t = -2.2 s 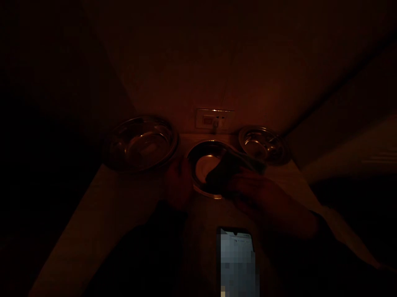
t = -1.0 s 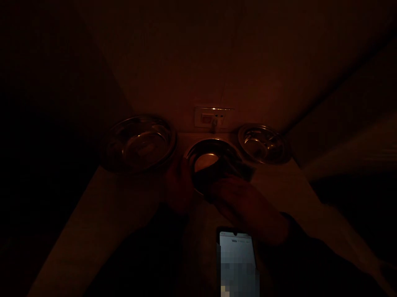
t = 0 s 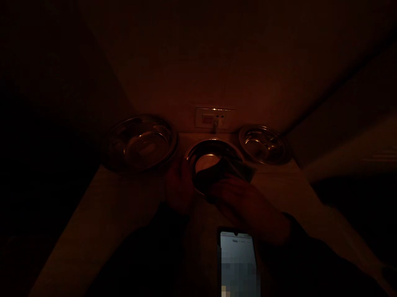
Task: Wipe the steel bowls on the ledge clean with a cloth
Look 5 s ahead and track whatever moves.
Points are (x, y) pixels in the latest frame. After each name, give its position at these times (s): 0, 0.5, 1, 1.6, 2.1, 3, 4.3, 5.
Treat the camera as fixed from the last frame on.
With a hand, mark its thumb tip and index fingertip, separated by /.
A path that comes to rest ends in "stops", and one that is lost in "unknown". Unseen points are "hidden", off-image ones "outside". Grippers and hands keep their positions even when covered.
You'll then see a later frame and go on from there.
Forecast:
dark cloth: (220, 173) (219, 174) (219, 173) (231, 162) (233, 164) (230, 172) (231, 176) (227, 175)
right hand: (217, 201)/(207, 198) (217, 202)/(207, 197) (219, 201)/(208, 196) (242, 183)/(232, 174) (248, 185)/(238, 179) (242, 196)/(233, 191) (230, 201)/(220, 199) (218, 201)/(207, 194)

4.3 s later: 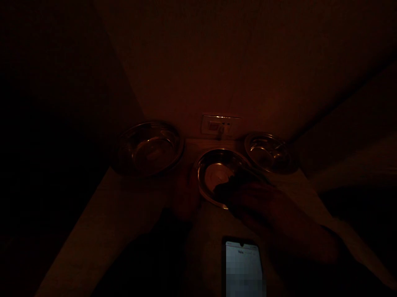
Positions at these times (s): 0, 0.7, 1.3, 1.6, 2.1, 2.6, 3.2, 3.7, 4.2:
small steel bowl: (224, 179) (224, 177) (224, 176) (225, 176) (222, 180) (222, 181) (226, 182) (232, 188) (237, 194)
dark cloth: (237, 184) (233, 183) (231, 184) (233, 184) (234, 185) (235, 185) (241, 188) (253, 203) (270, 219)
left hand: (196, 165)/(202, 164) (196, 166)/(202, 165) (195, 170)/(199, 167) (194, 166)/(200, 168) (196, 165)/(199, 163) (193, 165)/(200, 167) (194, 165)/(201, 167) (200, 172)/(207, 170) (206, 183)/(208, 177)
right hand: (236, 209)/(226, 207) (223, 208)/(213, 201) (218, 209)/(210, 198) (225, 209)/(215, 199) (235, 213)/(222, 204) (237, 211)/(224, 204) (240, 215)/(228, 207) (249, 228)/(236, 219) (265, 245)/(250, 234)

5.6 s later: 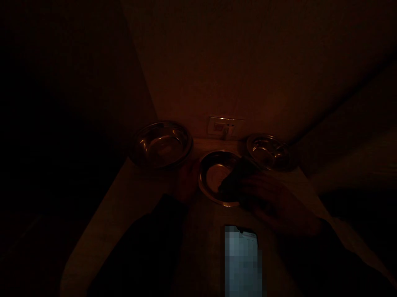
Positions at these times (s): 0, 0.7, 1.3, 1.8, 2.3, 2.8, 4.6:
dark cloth: (237, 178) (235, 176) (235, 177) (229, 181) (231, 181) (230, 182) hidden
right hand: (251, 201)/(239, 191) (246, 197)/(236, 188) (250, 200)/(235, 189) (232, 203)/(221, 199) (231, 204)/(221, 200) (229, 205)/(220, 203) unknown

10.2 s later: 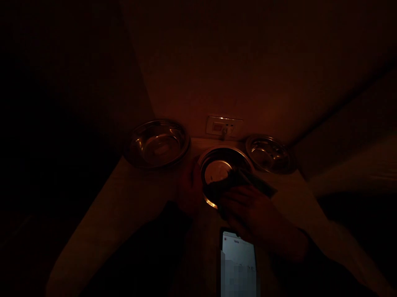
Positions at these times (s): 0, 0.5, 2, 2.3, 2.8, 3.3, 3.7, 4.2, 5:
small steel bowl: (226, 177) (226, 180) (223, 180) (227, 181) (226, 179) (227, 179) (221, 181) (225, 180) (224, 186)
right hand: (226, 212)/(216, 204) (225, 213)/(216, 205) (224, 212)/(215, 205) (217, 214)/(208, 202) (216, 214)/(208, 200) (216, 213)/(209, 200) (224, 212)/(215, 202) (223, 208)/(215, 200) (243, 216)/(225, 210)

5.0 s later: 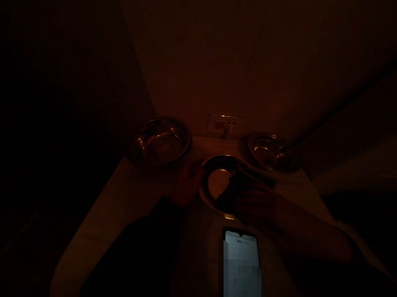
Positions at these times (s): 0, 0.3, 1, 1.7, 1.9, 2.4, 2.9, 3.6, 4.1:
right hand: (247, 216)/(228, 210) (246, 217)/(231, 217) (237, 217)/(226, 217) (238, 214)/(228, 216) (221, 210)/(213, 207) (227, 209)/(219, 210) (230, 212)/(222, 211) (230, 214)/(218, 207) (237, 220)/(223, 216)

